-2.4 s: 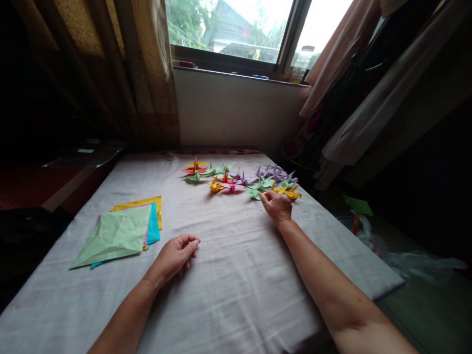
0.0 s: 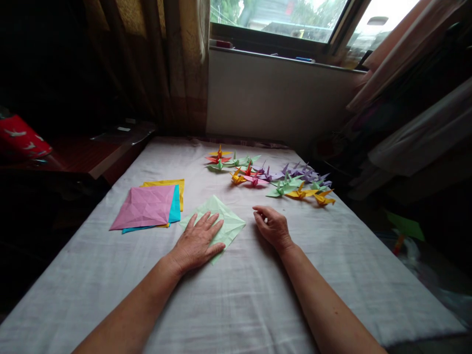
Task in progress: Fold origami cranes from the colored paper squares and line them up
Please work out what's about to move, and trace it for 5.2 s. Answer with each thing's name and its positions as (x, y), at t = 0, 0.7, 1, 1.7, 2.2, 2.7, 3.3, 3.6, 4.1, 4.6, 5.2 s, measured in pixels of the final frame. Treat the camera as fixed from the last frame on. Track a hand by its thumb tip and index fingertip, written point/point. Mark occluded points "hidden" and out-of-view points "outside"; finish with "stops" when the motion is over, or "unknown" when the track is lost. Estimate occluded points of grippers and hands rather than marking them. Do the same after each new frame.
light green paper square: (213, 223) (214, 225) (215, 224) (221, 218) (223, 221) (220, 220) (222, 221) (224, 221) (221, 218) (219, 226) (219, 224)
left hand: (222, 246)/(224, 223) (200, 227)/(203, 219) (196, 254)/(204, 224) (200, 228)/(201, 234) (212, 232)/(219, 223) (227, 251)/(229, 229) (223, 238)/(230, 229) (222, 235)/(229, 228) (215, 236)/(223, 224) (201, 256)/(201, 229) (234, 260)/(230, 234)
right hand: (257, 213)/(252, 210) (228, 241)/(226, 231) (229, 236)/(227, 230) (241, 225)/(241, 229) (242, 227)/(239, 226) (241, 227)/(243, 229) (242, 233)/(244, 221) (252, 233)/(245, 216) (228, 259)/(227, 231) (242, 258)/(241, 232) (242, 258)/(242, 232)

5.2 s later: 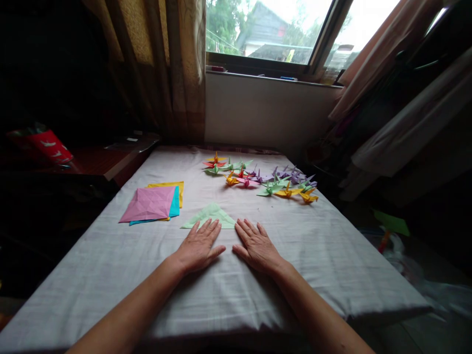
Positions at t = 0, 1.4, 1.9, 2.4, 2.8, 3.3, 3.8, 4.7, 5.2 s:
light green paper square: (212, 215) (212, 220) (208, 227) (213, 237) (213, 231) (210, 227) (215, 222) stops
left hand: (226, 248)/(223, 227) (195, 221)/(199, 216) (189, 234)/(197, 233) (189, 242)/(196, 242) (190, 240)/(193, 241) (189, 237)/(194, 223) (222, 245)/(223, 225) (221, 248)/(221, 225) (221, 249)/(224, 227)
right hand: (233, 247)/(234, 226) (234, 237)/(228, 242) (225, 246)/(220, 245) (234, 232)/(227, 231) (238, 237)/(233, 235) (233, 224)/(237, 229) (233, 225)/(237, 230) (234, 225)/(237, 227) (228, 231)/(232, 219)

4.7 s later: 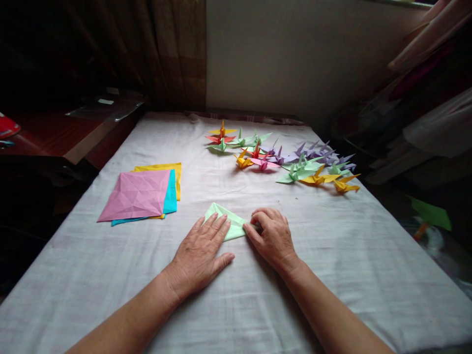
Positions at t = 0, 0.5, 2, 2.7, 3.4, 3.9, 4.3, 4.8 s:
light green paper square: (225, 221) (228, 220) (217, 223) (224, 237) (234, 243) (229, 231) (228, 224) (228, 226)
left hand: (231, 254)/(230, 223) (231, 256)/(234, 227) (200, 240)/(198, 226) (201, 256)/(213, 260) (197, 259)/(210, 260) (202, 238)/(200, 210) (243, 275)/(244, 241) (242, 279)/(241, 240)
right hand: (248, 224)/(251, 226) (239, 231)/(245, 217) (255, 226)/(256, 216) (253, 250)/(239, 251) (266, 260)/(257, 260) (257, 231)/(259, 239) (255, 228)/(258, 235) (254, 227)/(256, 233)

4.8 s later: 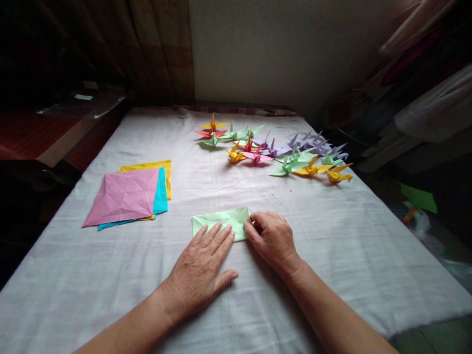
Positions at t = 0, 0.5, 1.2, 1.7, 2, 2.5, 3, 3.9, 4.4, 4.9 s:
light green paper square: (221, 222) (222, 222) (222, 221) (223, 222) (223, 225) (222, 226) (228, 224) (243, 212) (234, 227) (222, 226)
left hand: (237, 275)/(236, 236) (236, 274)/(236, 237) (237, 274)/(237, 236) (230, 272)/(236, 241) (203, 278)/(213, 245) (189, 246)/(192, 234) (220, 220)/(220, 205) (231, 215)/(236, 218) (209, 225)/(219, 233) (191, 230)/(202, 234)
right hand: (248, 222)/(251, 228) (248, 225)/(248, 208) (239, 233)/(241, 221) (251, 231)/(252, 217) (251, 231)/(251, 217) (250, 230)/(250, 217) (250, 230)/(250, 217) (270, 207)/(264, 182) (250, 213)/(236, 209) (255, 226)/(247, 229)

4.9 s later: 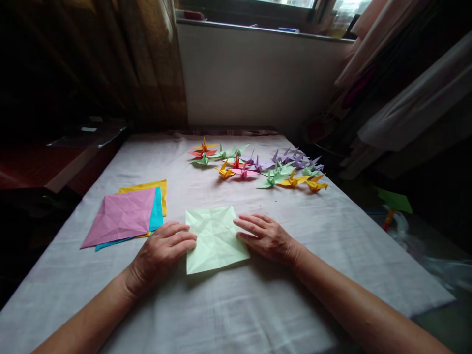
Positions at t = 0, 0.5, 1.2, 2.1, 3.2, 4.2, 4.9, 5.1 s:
light green paper square: (215, 238) (211, 223) (212, 218) (212, 219) (212, 220) (210, 216) (214, 232) (218, 230)
left hand: (186, 243)/(196, 246) (191, 241)/(190, 245) (217, 253)/(219, 229) (215, 255)/(217, 229) (208, 259)/(214, 234) (187, 228)/(187, 227) (201, 258)/(209, 238) (194, 247)/(208, 240)
right hand: (245, 235)/(238, 239) (238, 228)/(236, 233) (234, 218)/(237, 226) (233, 219)/(238, 226) (235, 225)/(238, 220) (236, 220)/(237, 212) (242, 216)/(232, 218) (245, 217)/(233, 212)

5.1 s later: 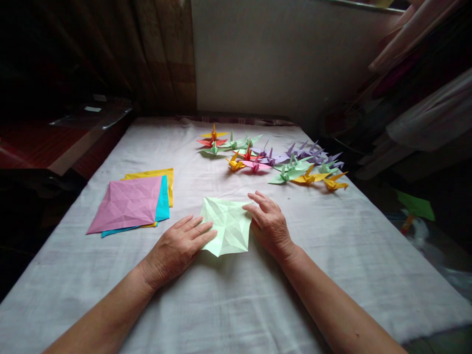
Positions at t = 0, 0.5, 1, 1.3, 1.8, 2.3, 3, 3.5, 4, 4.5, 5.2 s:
light green paper square: (226, 225) (213, 215) (212, 214) stops
left hand: (200, 241)/(215, 234) (199, 239)/(207, 228) (200, 238)/(206, 229) (201, 217)/(199, 204) (220, 250)/(226, 233) (219, 250)/(224, 232) (219, 249)/(225, 235) (219, 248)/(226, 234) (219, 249)/(225, 235) (218, 251)/(225, 234) (190, 254)/(195, 227)
right hand: (255, 214)/(242, 208) (238, 228)/(233, 229) (236, 237)/(234, 241) (237, 233)/(237, 235) (237, 231)/(238, 239) (237, 232)/(238, 239) (235, 243)/(227, 237) (235, 248)/(230, 235) (256, 250)/(249, 235) (235, 258)/(230, 236) (236, 255)/(230, 236)

